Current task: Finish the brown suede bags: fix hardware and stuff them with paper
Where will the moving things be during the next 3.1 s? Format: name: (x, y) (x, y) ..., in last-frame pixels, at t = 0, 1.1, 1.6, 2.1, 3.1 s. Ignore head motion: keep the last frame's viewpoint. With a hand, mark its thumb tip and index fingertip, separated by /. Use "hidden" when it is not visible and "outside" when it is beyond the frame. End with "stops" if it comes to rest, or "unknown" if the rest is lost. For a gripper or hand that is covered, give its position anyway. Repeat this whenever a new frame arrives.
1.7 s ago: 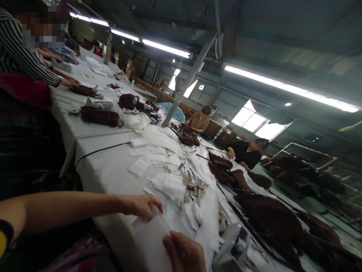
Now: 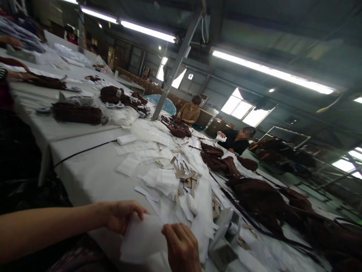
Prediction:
white foam wrapping sheet: (144, 240) (155, 249) (151, 254) (149, 254) (187, 229)
left hand: (143, 218)/(153, 217) (166, 225)/(156, 229) (166, 234)/(157, 236) (161, 233)/(158, 238) (171, 179)/(165, 186)
right hand: (168, 229)/(164, 234) (171, 225)/(178, 242) (164, 232)/(171, 247) (164, 233)/(166, 248) (197, 209)/(191, 207)

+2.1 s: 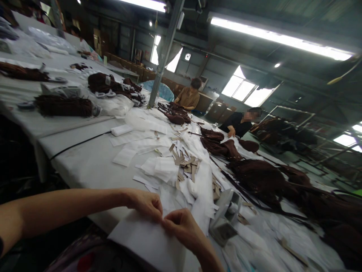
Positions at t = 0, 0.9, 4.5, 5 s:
white foam wrapping sheet: (148, 240) (185, 215) hidden hidden
long white foam strip: hidden hidden (143, 114) (135, 181)
left hand: (159, 219)/(157, 225) (167, 167)/(162, 174) (146, 117)/(145, 117) (121, 179)/(129, 173)
right hand: (162, 220)/(165, 233) (196, 194)/(190, 193) unknown

